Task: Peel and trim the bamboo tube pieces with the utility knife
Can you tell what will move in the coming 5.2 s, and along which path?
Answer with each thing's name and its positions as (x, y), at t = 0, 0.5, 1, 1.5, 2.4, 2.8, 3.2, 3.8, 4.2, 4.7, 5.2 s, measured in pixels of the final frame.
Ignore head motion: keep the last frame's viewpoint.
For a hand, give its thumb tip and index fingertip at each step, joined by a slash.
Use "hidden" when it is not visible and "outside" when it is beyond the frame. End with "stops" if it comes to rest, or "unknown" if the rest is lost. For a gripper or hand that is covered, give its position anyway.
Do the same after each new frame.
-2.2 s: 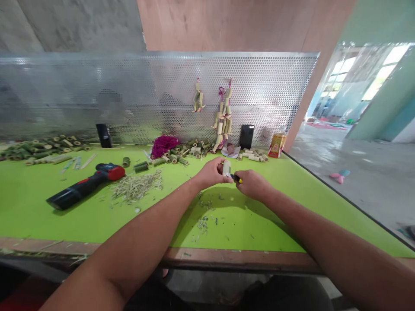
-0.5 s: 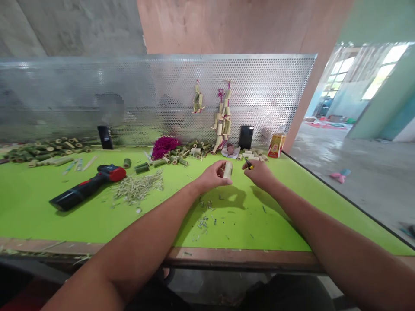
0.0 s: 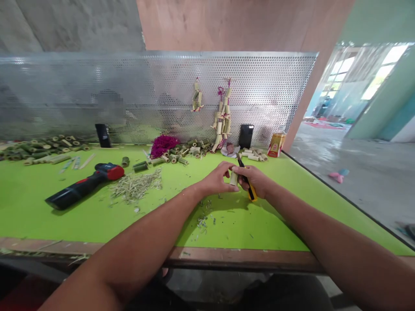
short pale bamboo tube: (233, 177) (226, 170) (228, 173) (226, 170) (226, 171) (232, 174) (225, 169) (236, 180) (227, 171) (226, 171) (230, 175)
yellow and black utility knife: (247, 180) (235, 179) (238, 175) (237, 178) (237, 180) (248, 167) (236, 179) (248, 163) (239, 176) (237, 180) (242, 168)
left hand: (239, 189)/(238, 168) (234, 181)/(228, 171) (235, 187)/(231, 175) (232, 182)/(228, 171) (233, 183)/(228, 172) (237, 188)/(236, 171) (233, 180)/(230, 165) (239, 194)/(241, 175) (233, 182)/(230, 167) (232, 183)/(229, 171) (238, 191)/(238, 176)
right hand: (234, 168)/(238, 178) (237, 183)/(235, 181) (241, 178)/(239, 178) (239, 182)/(237, 183) (239, 183)/(237, 183) (246, 170)/(245, 172) (237, 182)/(237, 185) (248, 169)/(246, 171) (239, 179)/(238, 182) (240, 183)/(238, 185) (248, 173)/(246, 174)

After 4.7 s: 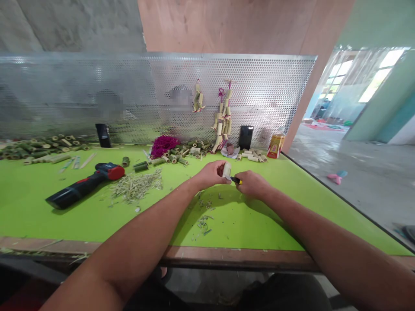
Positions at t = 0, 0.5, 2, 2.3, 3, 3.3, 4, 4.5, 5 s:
yellow and black utility knife: (237, 181) (242, 169) (243, 168) (247, 179) (235, 178) (236, 178) (240, 174) (239, 174) (237, 178)
left hand: (232, 183)/(229, 172) (238, 191)/(238, 176) (232, 182)/(229, 163) (235, 187)/(237, 166) (230, 178)/(227, 170) (230, 180)/(230, 164) (233, 186)/(235, 173) (230, 179)/(230, 164) (232, 180)/(233, 167)
right hand: (240, 184)/(238, 185) (247, 174)/(245, 174) (239, 171)/(238, 171) (235, 169)/(238, 178) (238, 183)/(234, 181) (238, 183)/(235, 182) (242, 175)/(242, 177) (239, 177)/(238, 180) (238, 181)/(237, 182)

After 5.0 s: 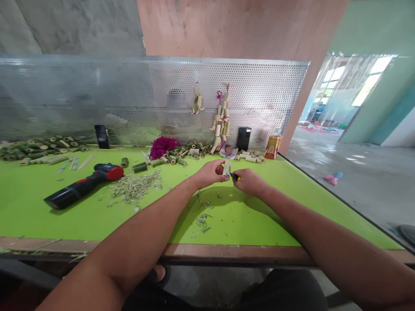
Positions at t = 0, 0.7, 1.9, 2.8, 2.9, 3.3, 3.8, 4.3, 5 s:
short pale bamboo tube: (226, 169) (228, 170) (226, 169) (229, 168) (230, 170) (233, 176) (224, 167) stops
yellow and black utility knife: (236, 177) (243, 168) (235, 178) (251, 176) (252, 176) (247, 179) (236, 176) (235, 177) (233, 178)
left hand: (231, 179)/(231, 166) (232, 181)/(233, 168) (229, 179)/(228, 164) (231, 178)/(228, 160) (231, 180)/(230, 161) (236, 187)/(235, 171) (228, 176)/(225, 169) (229, 179)/(230, 169) (228, 179)/(228, 170)
right hand: (236, 180)/(235, 182) (244, 172)/(242, 174) (236, 181)/(234, 182) (238, 167)/(238, 172) (238, 165)/(240, 174) (233, 167)/(240, 178) (235, 179)/(234, 180) (237, 180)/(236, 180) (235, 182)/(234, 183)

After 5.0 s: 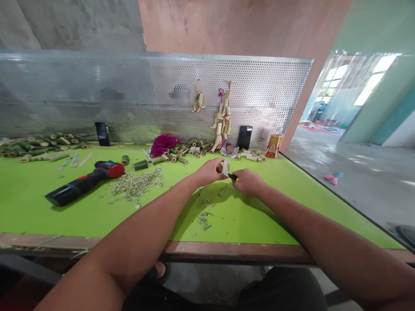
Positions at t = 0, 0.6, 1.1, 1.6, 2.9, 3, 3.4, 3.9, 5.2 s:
short pale bamboo tube: (226, 168) (228, 169) (226, 168) (227, 170) (235, 177) (237, 176) (226, 167) (239, 180) (225, 164)
yellow and black utility knife: (233, 177) (237, 176) (239, 171) (235, 177) (245, 166) (250, 161) (235, 176) (248, 164) (237, 174)
left hand: (228, 178)/(229, 168) (230, 180)/(231, 170) (229, 178)/(230, 166) (230, 179)/(230, 167) (237, 187)/(240, 171) (237, 188)/(241, 173) (230, 177)/(231, 162) (237, 189)/(242, 173) (230, 173)/(227, 164)
right hand: (236, 181)/(234, 181) (238, 179)/(237, 179) (240, 175)/(239, 177) (237, 181)/(235, 182) (246, 171)/(244, 172) (249, 168)/(248, 168) (237, 180)/(235, 182) (247, 171)/(246, 173) (235, 178)/(234, 179)

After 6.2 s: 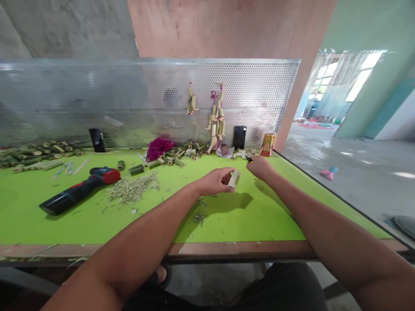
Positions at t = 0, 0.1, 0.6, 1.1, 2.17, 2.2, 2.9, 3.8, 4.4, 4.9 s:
short pale bamboo tube: (233, 179) (226, 172) (223, 168) (225, 171) (223, 166) (223, 166) (222, 165) (222, 164) (225, 167) (228, 169)
yellow and black utility knife: (249, 159) (245, 162) (231, 177) (235, 171) (231, 174) (232, 174) (232, 176) (234, 173) (235, 171) (247, 179)
left hand: (234, 191)/(238, 174) (230, 184)/(231, 169) (228, 178)/(227, 166) (231, 183)/(232, 173) (228, 177)/(229, 161) (228, 177)/(229, 162) (228, 177)/(227, 161) (225, 173)/(223, 158) (230, 179)/(231, 165) (229, 179)/(227, 160)
right hand: (247, 165)/(246, 165) (245, 166)/(244, 167) (233, 181)/(232, 181) (239, 173)/(238, 174) (232, 178)/(232, 180) (232, 177)/(232, 179) (232, 180)/(231, 181) (233, 176)/(233, 179) (238, 173)/(237, 174) (234, 160)/(234, 172)

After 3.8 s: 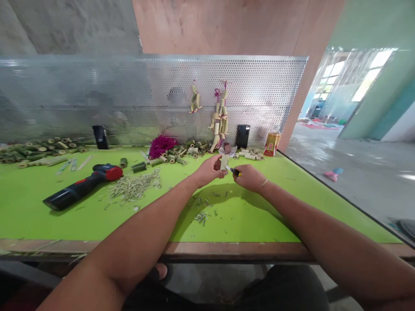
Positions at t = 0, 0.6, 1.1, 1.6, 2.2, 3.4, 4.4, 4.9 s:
short pale bamboo tube: (224, 163) (228, 166) (231, 169) (228, 165) (226, 165) (225, 167) (235, 174) (225, 165)
yellow and black utility knife: (236, 172) (238, 170) (250, 179) (248, 179) (233, 174) (234, 174) (256, 156) (233, 173)
left hand: (228, 172)/(226, 156) (233, 179)/(234, 164) (232, 178)/(230, 159) (231, 175)/(230, 160) (230, 175)/(229, 158) (230, 176)/(229, 161) (237, 186)/(239, 167) (230, 174)/(229, 159)
right hand: (235, 175)/(235, 178) (240, 172)/(239, 173) (237, 159)/(236, 171) (234, 161)/(236, 170) (235, 179)/(234, 179) (235, 179)/(234, 181) (254, 163)/(253, 162) (233, 178)/(232, 181)

